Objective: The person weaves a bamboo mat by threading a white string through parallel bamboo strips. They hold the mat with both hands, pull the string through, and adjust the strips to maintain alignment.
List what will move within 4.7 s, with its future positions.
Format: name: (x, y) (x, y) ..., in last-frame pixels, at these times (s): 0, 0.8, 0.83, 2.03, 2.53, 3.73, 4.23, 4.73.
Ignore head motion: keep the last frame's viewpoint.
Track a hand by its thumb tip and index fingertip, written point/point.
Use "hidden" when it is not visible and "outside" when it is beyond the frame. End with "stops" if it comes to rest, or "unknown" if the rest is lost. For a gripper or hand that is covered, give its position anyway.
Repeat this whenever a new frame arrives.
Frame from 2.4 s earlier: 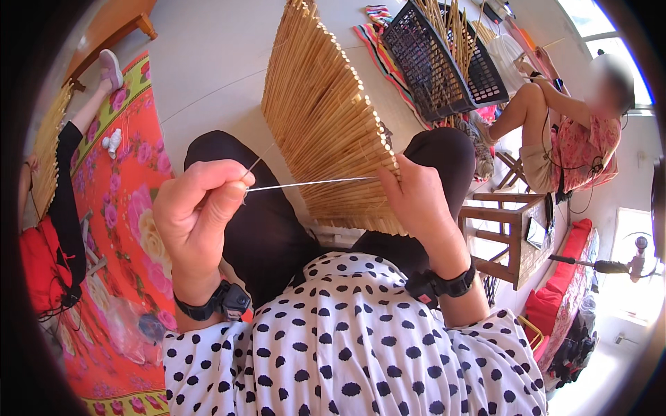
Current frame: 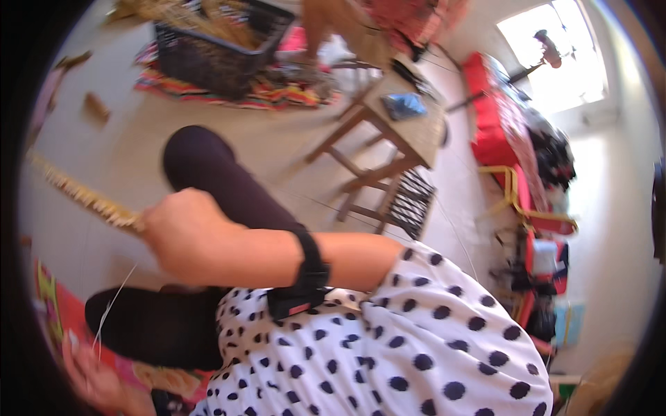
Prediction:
bamboo mat: (83, 194) (138, 216) (140, 216) (144, 211) (133, 220) (111, 241) stops
needle with white string: (109, 307) (164, 231) (166, 229) (176, 228) (175, 240) hidden hidden hidden
left hand: (70, 348)/(64, 332) (162, 253)/(157, 242) (163, 253)/(159, 241) (175, 253)/(170, 240) (167, 264)/(163, 253) (154, 329)/(151, 322) (155, 326)/(152, 322) (156, 330)/(154, 327)
right hand: (173, 248)/(170, 242) (190, 208)/(180, 191) (192, 208)/(182, 191) (204, 212)/(203, 198) (193, 229)/(184, 210) (180, 304)/(137, 270) (179, 303)/(137, 269) (180, 296)/(135, 263)

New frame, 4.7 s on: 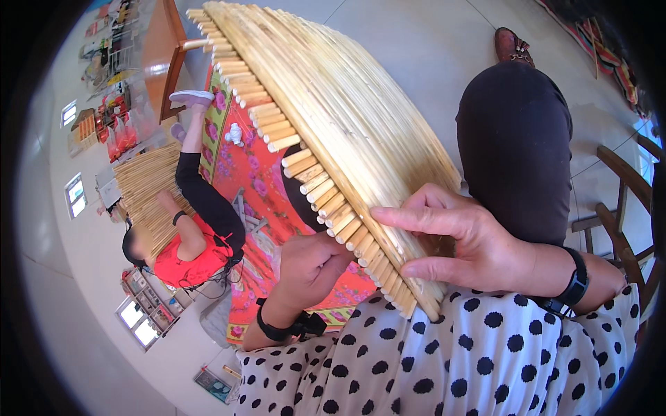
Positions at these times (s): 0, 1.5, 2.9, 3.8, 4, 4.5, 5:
bamboo mat: (338, 135) (345, 134) (415, 92) (412, 80) stops
needle with white string: hidden (409, 219) (417, 199) (461, 183) (463, 181) (470, 182) (467, 186)
left hand: (347, 250)/(347, 249) (370, 237)/(374, 224) (388, 218)/(389, 212) (429, 182)/(439, 164) (434, 187)/(441, 172) (438, 187)/(444, 178) (433, 188)/(438, 182)
right hand: (408, 273)/(371, 213) (424, 260)/(411, 208) (503, 162)/(530, 195) (513, 160)/(528, 179) (516, 158)/(531, 178) (519, 160)/(539, 197) (514, 162)/(530, 188)

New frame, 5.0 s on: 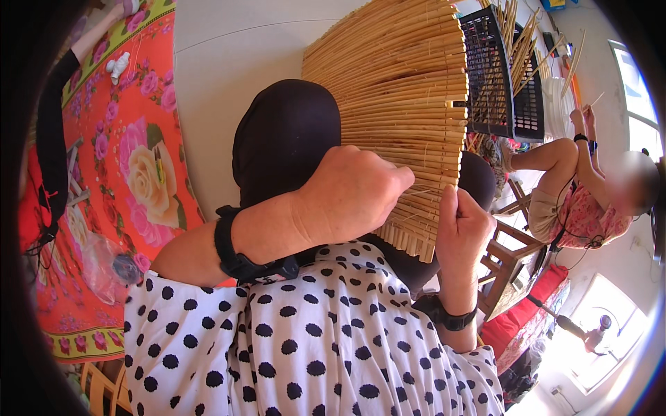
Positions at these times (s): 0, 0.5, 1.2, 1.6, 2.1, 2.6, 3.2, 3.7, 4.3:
bamboo mat: (399, 116) (388, 116) (373, 99) (358, 98) (352, 100) (348, 101) (343, 109) (376, 104) (382, 90)
needle with white string: (423, 191) (396, 192) (323, 192) (290, 204) hidden hidden hidden hidden hidden
left hand: (390, 189)/(395, 185) (357, 183)/(367, 179) (300, 189)/(319, 184) (278, 200)/(289, 194) (279, 202)/(293, 196) (282, 203)/(294, 197) (286, 204)/(305, 192) (359, 192)/(358, 183) (368, 192)/(359, 182)
right hand: (448, 186)/(447, 205) (411, 206)/(422, 183) (370, 220)/(377, 173) (355, 231)/(357, 173) (351, 238)/(353, 177) (348, 240)/(350, 179) (349, 239)/(346, 180) (372, 237)/(388, 224) (400, 195)/(416, 219)

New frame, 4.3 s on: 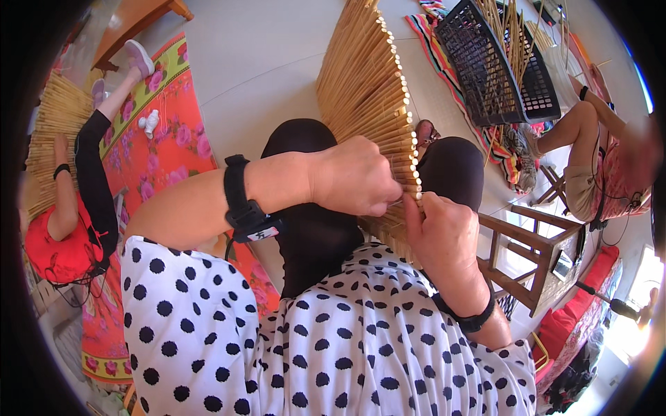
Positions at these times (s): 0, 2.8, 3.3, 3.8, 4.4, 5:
bamboo mat: (369, 109) (375, 108) (387, 151) (394, 141) stops
needle with white string: hidden hidden (396, 220) (418, 211) (420, 210) (424, 209)
right hand: (406, 199)/(426, 218) (383, 231)/(391, 234) (443, 196)/(463, 219) (452, 188)/(469, 213) stops

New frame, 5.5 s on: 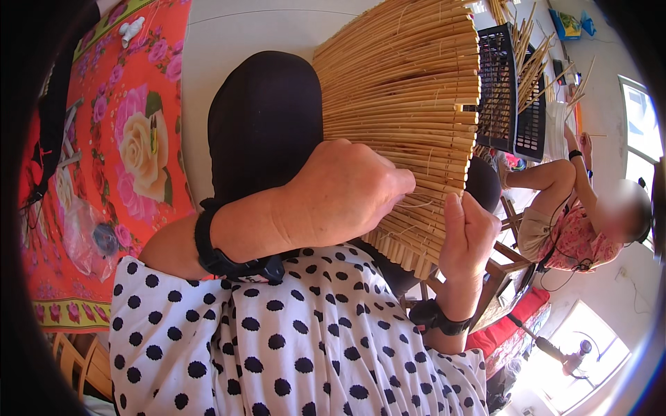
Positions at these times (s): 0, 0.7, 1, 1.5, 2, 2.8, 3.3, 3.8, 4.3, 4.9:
bamboo mat: (405, 122) (404, 121) (404, 122) (398, 117) (385, 105) (379, 97) (384, 100) (381, 98) (377, 97) (404, 88)
needle with white string: (419, 203) (418, 202) (418, 204) (392, 197) (318, 185) hidden hidden hidden hidden hidden
left hand: (395, 196)/(400, 187) (392, 194)/(400, 185) (386, 194)/(395, 187) (370, 184)/(379, 178) (295, 179)/(308, 175) (273, 189)/(283, 186) (282, 182)/(297, 177) (307, 190)/(315, 170) (303, 185)/(328, 176) (380, 180)/(379, 170)
right hand: (449, 192)/(457, 222) (448, 193)/(457, 221) (448, 193)/(455, 221) (435, 196)/(423, 200) (369, 223)/(382, 169) (354, 238)/(375, 159) (359, 240)/(377, 162) (355, 241)/(375, 162) (370, 234)/(371, 195) (398, 199)/(417, 217)

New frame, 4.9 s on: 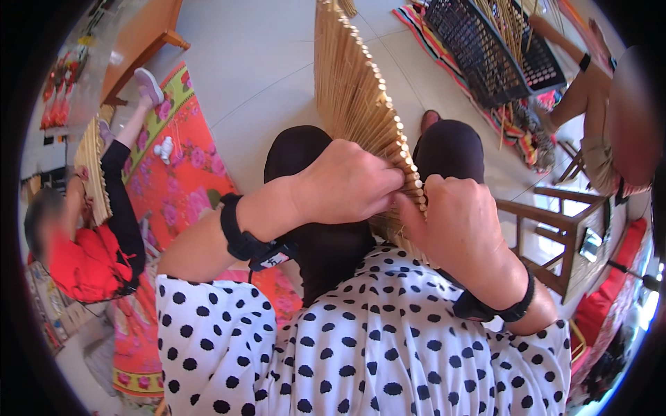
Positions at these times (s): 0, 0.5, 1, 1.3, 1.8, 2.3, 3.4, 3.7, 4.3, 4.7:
bamboo mat: (362, 112) (384, 122) (396, 129) (395, 129) (395, 129) (395, 129) (391, 130) (390, 130) (390, 131) (356, 137)
needle with white string: hidden (399, 190) (415, 192) (422, 192) (421, 192) (425, 193) (426, 194) (425, 194) (425, 196) (376, 204)
left hand: (386, 194)/(380, 186) (352, 209)/(339, 202) (384, 204)/(392, 191) (392, 205)/(398, 195) (392, 202)/(390, 201) (396, 206)/(405, 193) (387, 210)/(401, 189) (387, 206)/(398, 193) (389, 212)/(402, 194) (352, 211)/(359, 201)
right hand: (404, 204)/(433, 211) (433, 180)/(457, 203) (455, 179)/(470, 198) (458, 176)/(476, 202) (459, 179)/(475, 204) (458, 180)/(473, 204) (453, 181)/(469, 204) (452, 180)/(470, 203) (452, 182)/(468, 206) (414, 212)/(406, 192)

